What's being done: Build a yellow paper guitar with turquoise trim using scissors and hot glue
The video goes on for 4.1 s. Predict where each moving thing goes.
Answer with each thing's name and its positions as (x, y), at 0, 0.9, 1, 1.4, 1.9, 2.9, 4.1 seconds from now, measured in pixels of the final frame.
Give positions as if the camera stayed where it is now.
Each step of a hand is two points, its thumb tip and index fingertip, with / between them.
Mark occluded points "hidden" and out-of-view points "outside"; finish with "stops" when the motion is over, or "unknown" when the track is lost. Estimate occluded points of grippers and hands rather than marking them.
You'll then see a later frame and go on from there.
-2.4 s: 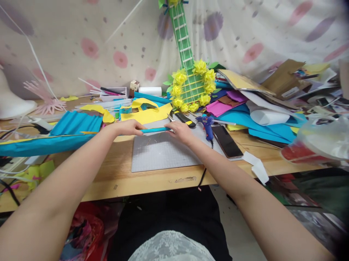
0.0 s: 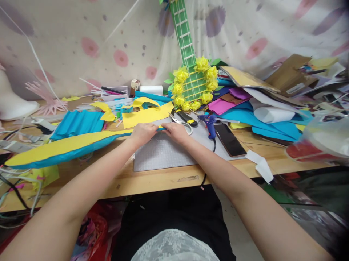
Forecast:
yellow paper guitar with turquoise trim: (76, 145) (72, 137) (71, 138) (71, 141) (83, 149) (85, 151) (90, 152)
left hand: (157, 132)/(156, 130) (153, 129)/(156, 127) (153, 129)/(156, 127) (153, 131)/(155, 128) (151, 135)/(148, 122) (132, 142)/(132, 128) unknown
right hand: (163, 130)/(160, 126) (167, 129)/(164, 124) (168, 128)/(165, 124) (169, 129)/(166, 126) (168, 128)/(164, 122) (150, 137)/(149, 124) (161, 136)/(161, 122)

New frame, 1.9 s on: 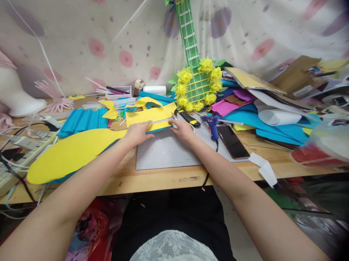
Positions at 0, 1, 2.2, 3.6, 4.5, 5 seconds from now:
yellow paper guitar with turquoise trim: (87, 146) (89, 148) (94, 149) (124, 142) stops
blue hot glue gun: (213, 125) (213, 125) (213, 125) (191, 123) (175, 130) (175, 129)
left hand: (153, 135)/(151, 122) (134, 141)/(135, 127) unknown
right hand: (171, 128)/(167, 122) (153, 137)/(152, 124) (164, 136)/(163, 122) (188, 123)/(188, 128) (172, 131)/(171, 137) (171, 132)/(170, 136)

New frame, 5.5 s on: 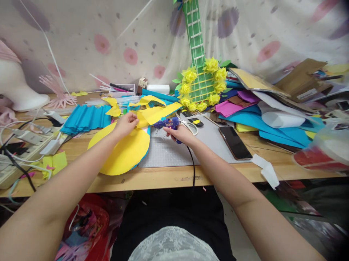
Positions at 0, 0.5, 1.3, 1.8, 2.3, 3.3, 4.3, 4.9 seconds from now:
left hand: (139, 121)/(137, 120) (137, 121)/(136, 120) (137, 121)/(136, 120) (137, 121)/(135, 120) (138, 121)/(136, 121) (138, 122)/(136, 121) (139, 123)/(137, 122) (140, 130)/(140, 130)
right hand: (162, 128)/(168, 135) (161, 126)/(167, 132) (161, 126)/(166, 131) (163, 126)/(168, 132) (161, 127)/(166, 133) (161, 132)/(163, 131) (163, 135)/(167, 138) (166, 134)/(168, 139)

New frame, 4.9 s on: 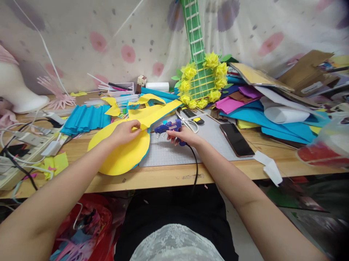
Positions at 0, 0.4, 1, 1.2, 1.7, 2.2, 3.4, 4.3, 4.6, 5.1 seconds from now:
blue hot glue gun: (171, 128) (167, 128) (174, 126) (183, 124) (187, 123) (187, 123) (187, 122) (194, 121) stops
left hand: (140, 129)/(140, 129) (140, 130)/(140, 130) (138, 133)/(141, 132) (138, 131)/(143, 130) (150, 131)/(152, 123) (151, 133)/(152, 123) (150, 135)/(151, 124) (152, 131)/(151, 122) (154, 123)/(150, 115) (153, 126)/(146, 113)
right hand: (165, 132)/(168, 137) (162, 133)/(166, 137) (168, 130)/(171, 133) (178, 125)/(178, 131) (181, 124)/(181, 130) (181, 124)/(181, 130) (181, 123)/(181, 129) (188, 119)/(187, 125) stops

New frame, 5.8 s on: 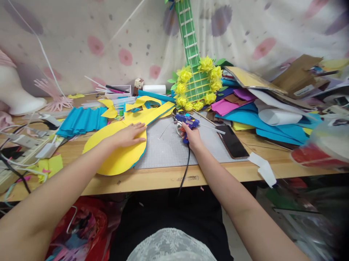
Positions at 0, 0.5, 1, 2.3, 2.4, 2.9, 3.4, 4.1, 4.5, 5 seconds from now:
blue hot glue gun: (188, 123) (187, 123) (179, 127) (164, 134) (164, 134) (164, 132) (164, 132) (164, 133) (164, 132) (169, 131)
left hand: (145, 138)/(147, 127) (146, 140)/(147, 130) (140, 140)/(146, 134) (142, 135)/(143, 136) stops
right hand: (182, 122)/(181, 128) (181, 123)/(179, 129) (174, 128)/(174, 133) (160, 138)/(167, 144) (160, 138)/(167, 144) (160, 136)/(167, 142) (159, 135)/(166, 141) (160, 138)/(167, 144) (159, 137)/(165, 143) (165, 135)/(169, 141)

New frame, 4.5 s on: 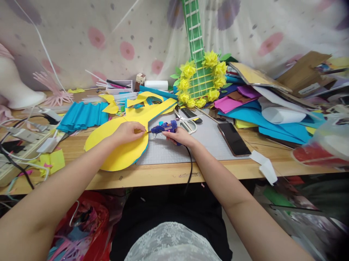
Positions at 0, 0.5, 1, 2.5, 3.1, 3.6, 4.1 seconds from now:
yellow paper guitar with turquoise trim: (124, 137) (124, 137) (125, 137) (125, 136) (125, 134) (125, 122) (121, 137)
blue hot glue gun: (166, 128) (172, 128) (178, 125) (185, 120) (195, 117) (198, 115) (201, 114)
left hand: (144, 132)/(146, 133) (144, 134)/(147, 134) (142, 139)/(151, 134) (144, 139)/(150, 136) (153, 120)/(149, 109) (146, 102)/(137, 96) (138, 113)/(137, 102)
right hand: (162, 133)/(168, 139) (167, 131)/(171, 138) (172, 127)/(175, 133) (181, 120)/(180, 127) (192, 112)/(189, 120) (196, 110)/(193, 118) (199, 109)/(196, 117)

